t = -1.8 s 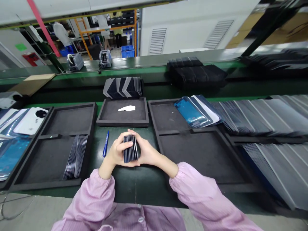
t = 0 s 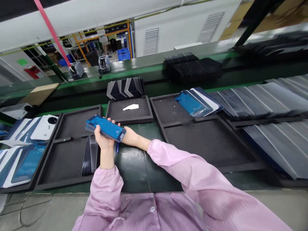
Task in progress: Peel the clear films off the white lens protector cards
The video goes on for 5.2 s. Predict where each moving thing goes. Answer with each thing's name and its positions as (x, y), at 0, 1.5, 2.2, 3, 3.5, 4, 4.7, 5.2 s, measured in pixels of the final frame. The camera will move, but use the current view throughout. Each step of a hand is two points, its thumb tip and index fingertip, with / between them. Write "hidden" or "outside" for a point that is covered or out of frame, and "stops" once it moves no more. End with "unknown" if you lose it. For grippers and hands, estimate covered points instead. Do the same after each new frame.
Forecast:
stack of blue film-covered panels: (106, 128) (127, 131) (138, 132) (127, 127) (127, 127) (140, 132) (141, 130) (144, 129)
blue pen: (117, 146) (155, 137) (150, 135) (157, 136) (155, 137) (154, 128) (157, 129) (159, 127)
left hand: (97, 124)/(105, 119) (126, 127)/(134, 123) (137, 128)/(139, 127) (129, 127)/(132, 124) (129, 127)/(132, 124) (142, 134)/(138, 129) (138, 127)/(137, 126) (143, 131)/(140, 128)
right hand: (112, 131)/(113, 125) (136, 144)/(144, 144) (137, 136)/(143, 117) (136, 140)/(145, 141) (135, 143)/(144, 143) (142, 129)/(145, 120) (144, 128)/(147, 126) (146, 123)/(150, 122)

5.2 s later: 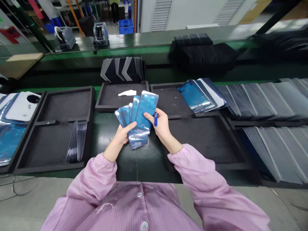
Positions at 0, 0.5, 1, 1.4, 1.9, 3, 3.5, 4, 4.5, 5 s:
stack of blue film-covered panels: (139, 119) (125, 113) (124, 113) (123, 113) (124, 113) (123, 113) (124, 114) (138, 119) (135, 120) (136, 117)
blue pen: (156, 119) (160, 125) (151, 128) (151, 129) (147, 123) (153, 129) (159, 122) (158, 119) (158, 119) (165, 117)
left hand: (138, 122)/(135, 117) (124, 115)/(122, 115) (124, 116)/(120, 114) (123, 116)/(121, 115) (123, 116)/(121, 115) (122, 115)/(120, 116) (123, 115)/(121, 116) (136, 122)/(135, 119) (133, 119)/(130, 115) (132, 119)/(129, 115)
right hand: (142, 113)/(147, 112) (151, 117)/(143, 121) (133, 130)/(141, 134) (133, 131)/(141, 134) (134, 131)/(139, 112) (134, 133)/(140, 136) (138, 123)/(143, 126) (143, 116)/(144, 112) (142, 118)/(141, 115) (148, 113)/(149, 108)

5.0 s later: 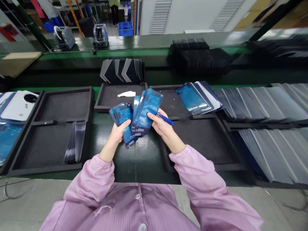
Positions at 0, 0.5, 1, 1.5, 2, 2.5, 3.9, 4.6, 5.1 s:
stack of blue film-covered panels: (135, 118) (128, 118) (129, 123) (130, 123) (122, 121) (122, 121) (121, 119) (123, 120) (131, 126)
blue pen: (164, 118) (153, 123) (159, 117) (149, 120) (151, 133) (147, 135) (149, 134) (162, 128) (150, 127)
left hand: (132, 119)/(129, 116) (129, 120)/(126, 114) (121, 121)/(130, 114) (128, 121)/(134, 115) (121, 118)/(127, 113) (121, 119)/(127, 113) (123, 118)/(123, 114) (124, 119)/(124, 114) (127, 121)/(132, 121)
right hand: (147, 114)/(149, 109) (138, 120)/(141, 111) (144, 115)/(146, 109) (145, 114)/(150, 100) (130, 138)/(135, 139) (130, 139)/(136, 142) (127, 140)/(137, 141) (143, 117)/(139, 121) (133, 126)/(140, 120)

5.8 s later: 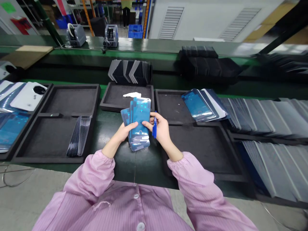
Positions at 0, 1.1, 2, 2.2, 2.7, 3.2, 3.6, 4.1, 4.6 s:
stack of blue film-covered panels: (138, 123) (127, 116) (136, 121) (139, 119) (138, 120) (127, 113) stops
blue pen: (155, 126) (163, 128) (155, 129) (157, 127) (155, 129) (158, 132) (157, 132) stops
left hand: (139, 123)/(139, 120) (128, 114)/(127, 113) (133, 124)/(135, 120) (135, 120)/(136, 119) (137, 120)/(138, 119) (127, 112)/(127, 113) stops
right hand: (142, 120)/(147, 117) (139, 129)/(145, 131) (139, 125)/(147, 122) (141, 123)/(149, 120) (144, 120)/(150, 116) (136, 133)/(144, 135) (136, 133)/(143, 136) (136, 135)/(144, 139) (136, 135)/(144, 138)

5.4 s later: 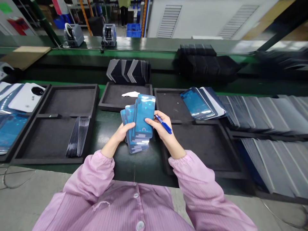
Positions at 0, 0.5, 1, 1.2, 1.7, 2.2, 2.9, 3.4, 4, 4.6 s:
stack of blue film-covered panels: (140, 123) (139, 122) (140, 121) (140, 121) (141, 122) (130, 117) (124, 113) (127, 114) (141, 124) (141, 122)
blue pen: (164, 124) (165, 124) (166, 123) (168, 123) (164, 125) (173, 125) (155, 135) (171, 129) (160, 126) (162, 125)
right hand: (144, 120)/(150, 118) (144, 119)/(148, 119) (147, 117)/(150, 117) (148, 117)/(151, 115) (145, 118)/(150, 118) (164, 114)/(152, 117) (134, 136)/(144, 140) (151, 115)/(148, 118) (142, 122)/(147, 119) (143, 122)/(146, 118)

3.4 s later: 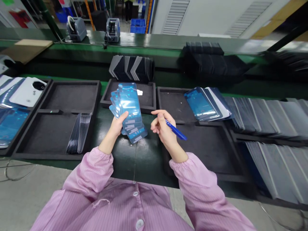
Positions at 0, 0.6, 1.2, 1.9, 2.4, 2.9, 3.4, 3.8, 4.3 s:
stack of blue film-covered panels: (128, 112) (143, 122) (143, 120) (144, 122) (142, 121) (128, 110) (128, 110) (121, 106) (117, 105)
blue pen: (174, 129) (163, 126) (165, 125) (166, 127) (162, 127) (161, 132) (160, 131) (169, 123) (132, 136)
left hand: (130, 111)/(129, 111) (140, 126)/(141, 120) (136, 117)/(139, 115) (142, 125)/(143, 119) (143, 124)/(141, 119) (129, 111)/(127, 109) (129, 111)/(127, 110) (121, 108)/(118, 106) (118, 106)/(115, 104)
right hand: (154, 114)/(150, 118) (144, 121)/(150, 118) (146, 121)/(148, 117) (146, 119)/(149, 117) (152, 116)/(153, 112) (136, 134)/(146, 136) (138, 133)/(147, 137) (150, 117)/(153, 120) (140, 125)/(133, 121)

